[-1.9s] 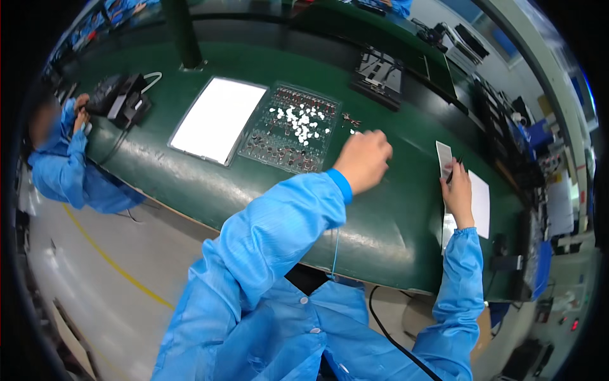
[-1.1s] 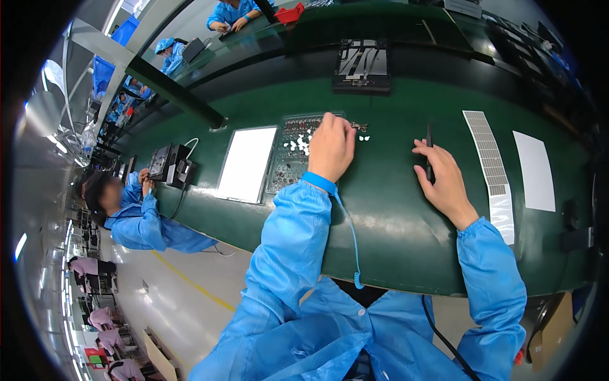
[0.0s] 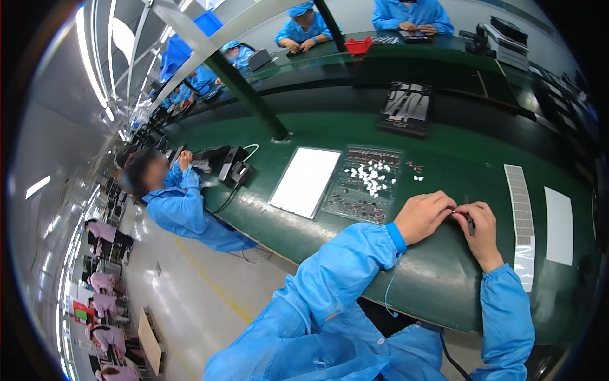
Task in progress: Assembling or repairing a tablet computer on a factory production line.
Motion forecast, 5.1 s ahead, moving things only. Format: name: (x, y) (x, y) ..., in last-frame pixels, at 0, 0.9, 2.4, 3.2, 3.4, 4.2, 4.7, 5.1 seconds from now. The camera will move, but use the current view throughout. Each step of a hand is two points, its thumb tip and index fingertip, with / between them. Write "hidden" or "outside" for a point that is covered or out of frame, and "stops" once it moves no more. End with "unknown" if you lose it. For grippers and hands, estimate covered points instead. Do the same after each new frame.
black tweezers: (470, 222) (474, 208) (472, 218) stops

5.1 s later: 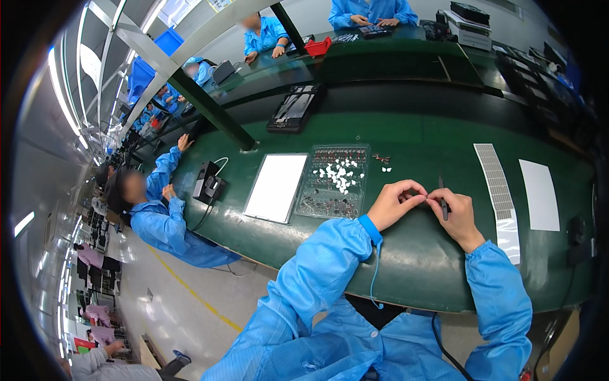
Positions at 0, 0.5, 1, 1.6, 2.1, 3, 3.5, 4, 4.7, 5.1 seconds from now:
right hand: (427, 201)/(432, 196) (427, 200)/(432, 196) (426, 200)/(432, 192) (428, 197)/(432, 191) (429, 196)/(433, 192) (431, 194)/(437, 186) (434, 190)/(440, 185) (433, 193)/(437, 187) stops

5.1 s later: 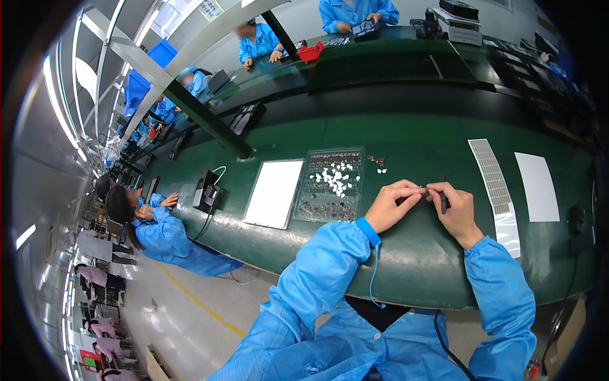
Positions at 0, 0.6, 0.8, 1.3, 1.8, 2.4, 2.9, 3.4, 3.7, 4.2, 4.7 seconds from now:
black tweezers: (442, 194) (443, 196) (445, 194) (410, 115) hidden hidden hidden hidden hidden (519, 180) (468, 178)
open tablet with black frame and silver interior: (365, 30) (365, 30) (365, 30) (365, 30) (349, 62) (352, 61) (365, 65) (393, 54) (477, 97) (441, 255) (430, 234)
small coin motor with wires: (424, 189) (424, 192) (426, 193) hidden hidden hidden hidden hidden (419, 171) (409, 184) (372, 201)
left hand: (418, 197)/(424, 190) (418, 198)/(423, 191) (420, 198)/(423, 192) (430, 219)/(428, 219) (432, 226)/(430, 223) (435, 225)/(434, 224) (434, 221)/(433, 221) (436, 221)/(436, 218) (418, 186)/(420, 170) (420, 235)/(406, 182) (406, 236)/(371, 199)
right hand: (430, 190)/(431, 186) (427, 193)/(430, 188) (433, 191)/(435, 185) (403, 118)/(401, 106) (382, 78)/(376, 70) (385, 78)/(374, 69) (408, 88)/(398, 74) (414, 56)/(406, 42) (516, 109)/(520, 92) (498, 202)/(504, 180) (451, 178)/(456, 163)

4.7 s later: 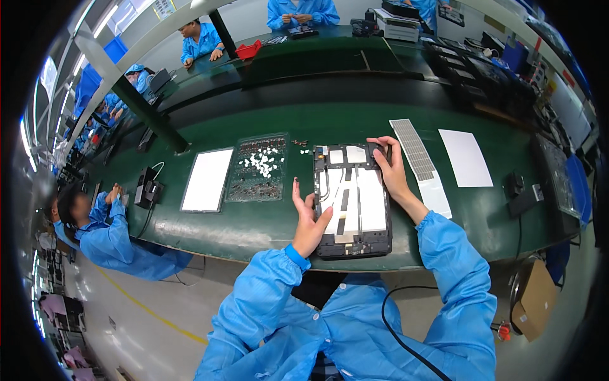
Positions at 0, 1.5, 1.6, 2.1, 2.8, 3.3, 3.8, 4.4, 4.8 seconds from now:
black tweezers: (389, 152) (399, 157) (399, 157) (404, 147) (389, 163) (391, 157) (452, 150) (445, 160) (444, 160)
open tablet with black frame and silver interior: (351, 200) (360, 211) stops
small coin motor with wires: (296, 179) (374, 161) (371, 159) (367, 164) (369, 172) (365, 170) hidden hidden hidden
left hand: (331, 208)/(295, 178) (370, 168)/(373, 155) (365, 165)/(367, 157) (364, 163)/(362, 162) (371, 179)/(367, 177) (369, 178)/(363, 175) (415, 194)/(426, 184) (412, 187)/(421, 184) (411, 189)/(420, 185)
right hand: (372, 153)/(377, 140) (379, 160)/(385, 151) (378, 161)/(383, 152) (386, 157)/(389, 143) (378, 175)/(377, 154) (383, 164)/(381, 146) (443, 146)/(438, 150) (442, 157)/(439, 158) (444, 154)/(441, 158)

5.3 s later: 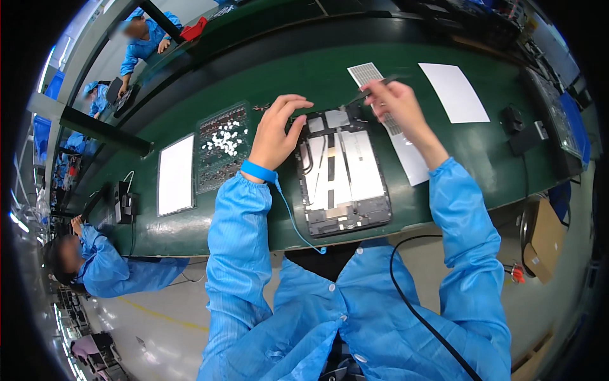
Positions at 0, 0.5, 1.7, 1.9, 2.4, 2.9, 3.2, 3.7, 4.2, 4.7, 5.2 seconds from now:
black tweezers: (371, 90) (339, 99) (425, 111) (425, 111) (427, 97) (371, 96) (370, 95) (375, 91) (409, 154) (409, 136) (408, 120)
open tablet with black frame and silver interior: (341, 171) (341, 171) (341, 171) (341, 171) (341, 171) (341, 171) (341, 171) (341, 171) (337, 170) (306, 90) (294, 41)
left hand: (308, 119)/(314, 107) (303, 129)/(306, 113) (395, 153)/(405, 142) (396, 153)/(404, 143) (393, 144)/(399, 134) (334, 126)/(338, 112) (333, 129)/(341, 116) (336, 131)/(347, 120) (320, 128)/(326, 109) (298, 108)/(280, 92) (310, 113)/(308, 110)
right hand: (373, 83)/(364, 90) (334, 92)/(334, 99) (423, 106)/(418, 106) (421, 105)/(418, 108) (424, 90)/(417, 92) (368, 85)/(366, 94) (366, 86)/(364, 94) (366, 89)/(365, 92) (391, 155)/(396, 150) (383, 76)/(391, 67) (325, 34)/(332, 24)

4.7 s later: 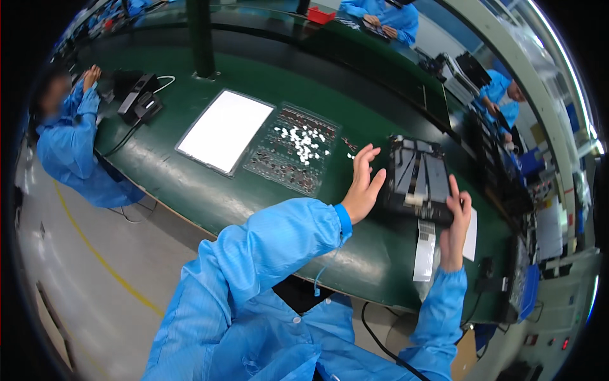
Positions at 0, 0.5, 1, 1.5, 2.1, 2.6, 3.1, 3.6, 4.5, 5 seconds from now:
black tweezers: (428, 243) (432, 231) (435, 220) (436, 194) (398, 195) (394, 201) (397, 203) (396, 203) (401, 200) (405, 200)
open tablet with black frame and silver interior: (417, 178) (397, 110) (393, 114) stops
small coin motor with wires: hidden hidden hidden (347, 142) (380, 194) (378, 196) (385, 194) (385, 196) (388, 189) (397, 183)
left hand: (384, 174)/(377, 149) (385, 183)/(386, 180) (343, 142)/(343, 139) (345, 138)/(344, 135) (375, 186)/(373, 185) (375, 187)/(373, 187) (380, 190)/(379, 185) (380, 194)/(383, 190) (339, 158)/(342, 155) (380, 219)/(385, 209)
right hand: (446, 197)/(455, 195) (413, 120)/(422, 117) (423, 216)/(428, 204) (420, 200)/(429, 183) (385, 199)/(387, 190) (382, 202)/(383, 197) (387, 201)/(387, 197) (386, 202)/(388, 199) (392, 197)/(392, 195) (399, 191)/(398, 191)

